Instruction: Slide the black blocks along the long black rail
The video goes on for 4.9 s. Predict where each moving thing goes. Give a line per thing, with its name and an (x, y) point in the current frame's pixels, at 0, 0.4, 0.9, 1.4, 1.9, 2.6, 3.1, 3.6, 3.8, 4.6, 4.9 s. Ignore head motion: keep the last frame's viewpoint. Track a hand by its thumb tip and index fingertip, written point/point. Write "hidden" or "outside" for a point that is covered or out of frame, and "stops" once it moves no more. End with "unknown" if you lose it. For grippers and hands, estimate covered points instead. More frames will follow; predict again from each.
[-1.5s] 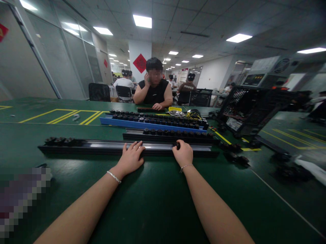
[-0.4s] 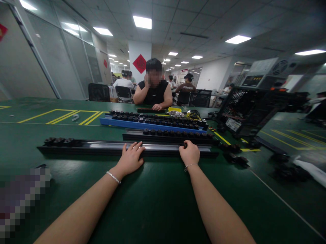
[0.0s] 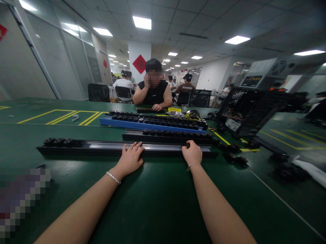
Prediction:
black wheeled slider block: (187, 145) (190, 146) (192, 146) (196, 146) (199, 146) (202, 146) (205, 147) (206, 147) (206, 148) (218, 147) (219, 148)
right hand: (186, 147)/(186, 143) (187, 148)/(187, 144) (189, 148)/(189, 144) (194, 147)/(194, 143) (197, 148)/(197, 143) (199, 148)/(200, 143) (203, 148)/(203, 143) (203, 148)/(203, 144) (204, 148)/(204, 144) (214, 149)/(216, 145) (214, 149)/(217, 145)

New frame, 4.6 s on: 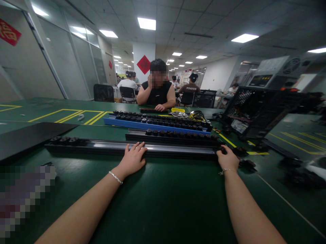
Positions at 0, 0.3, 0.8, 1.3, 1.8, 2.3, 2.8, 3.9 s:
black wheeled slider block: (223, 150) (224, 151) (226, 152) (228, 152) (229, 153) (232, 150) hidden hidden
right hand: (219, 151)/(221, 147) (220, 151)/(223, 147) (221, 151)/(224, 148) (224, 152)/(228, 149) (226, 154)/(228, 151) (228, 150)/(232, 149) (198, 148)/(195, 142) (191, 149)/(188, 145)

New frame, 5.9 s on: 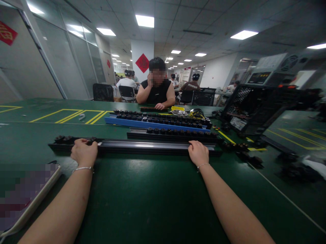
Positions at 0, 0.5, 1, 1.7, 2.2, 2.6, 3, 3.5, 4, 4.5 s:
black wheeled slider block: (93, 140) (98, 140) (101, 141) (106, 141) (108, 141) (110, 141) (113, 141) (115, 142) (118, 142) (121, 142)
left hand: (95, 142)/(86, 141) (96, 142)/(89, 140) (95, 142)/(93, 141) (99, 142)/(99, 142) (101, 142)/(101, 142) (103, 142)/(104, 142) (106, 142)/(107, 142) (109, 142)/(109, 142) (111, 143)/(112, 143) (114, 144)/(116, 142)

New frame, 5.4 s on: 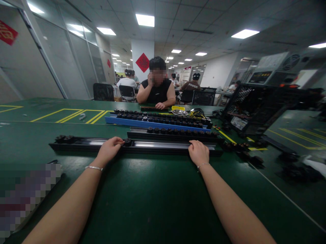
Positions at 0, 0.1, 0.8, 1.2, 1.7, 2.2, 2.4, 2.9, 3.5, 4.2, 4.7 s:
black wheeled slider block: (128, 142) (128, 142) (130, 142) (132, 142) (135, 142) (137, 142) (138, 142) (139, 142) (142, 142) (144, 142) (147, 142)
left hand: (119, 145)/(123, 142) (120, 146)/(123, 142) (122, 147)/(126, 143) (123, 147)/(128, 143) (126, 149)/(131, 143) (127, 149)/(133, 144) (128, 150)/(133, 144) (129, 150)/(135, 144) (132, 151)/(137, 144) (135, 152)/(141, 145) (137, 154)/(143, 145)

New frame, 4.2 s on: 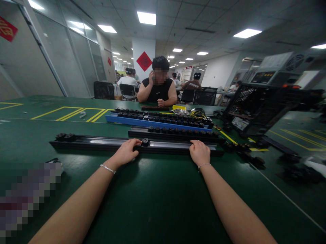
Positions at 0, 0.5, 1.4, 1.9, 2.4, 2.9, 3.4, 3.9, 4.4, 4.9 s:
black wheeled slider block: (145, 142) (148, 142) (151, 142) (152, 143) (153, 142) (155, 142) (157, 142) (160, 143) (162, 143) (164, 143)
left hand: (136, 151)/(142, 144) (138, 153)/(144, 144) (140, 155)/(146, 144) stops
right hand: (193, 146)/(190, 141) (193, 146)/(190, 142) (161, 147)/(160, 142) (149, 143)/(152, 139) (150, 144)/(152, 140) (152, 144)/(154, 140) (155, 144)/(156, 141) (158, 144)/(160, 141) (160, 144)/(161, 141) (162, 144)/(163, 141)

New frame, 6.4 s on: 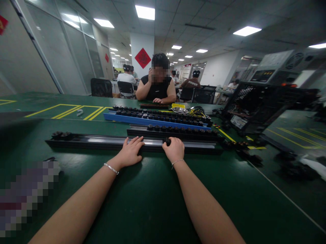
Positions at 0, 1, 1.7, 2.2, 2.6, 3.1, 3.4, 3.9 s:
black wheeled slider block: (168, 142) (172, 141) (175, 142) (175, 142) (175, 142) (175, 142) (177, 141) (180, 142)
right hand: (166, 143)/(167, 140) (169, 143)/(171, 144) (174, 143)/(175, 144) (174, 143)/(175, 144) (173, 143)/(175, 144) (173, 143)/(175, 144) (174, 143)/(175, 144) (178, 143)/(179, 145)

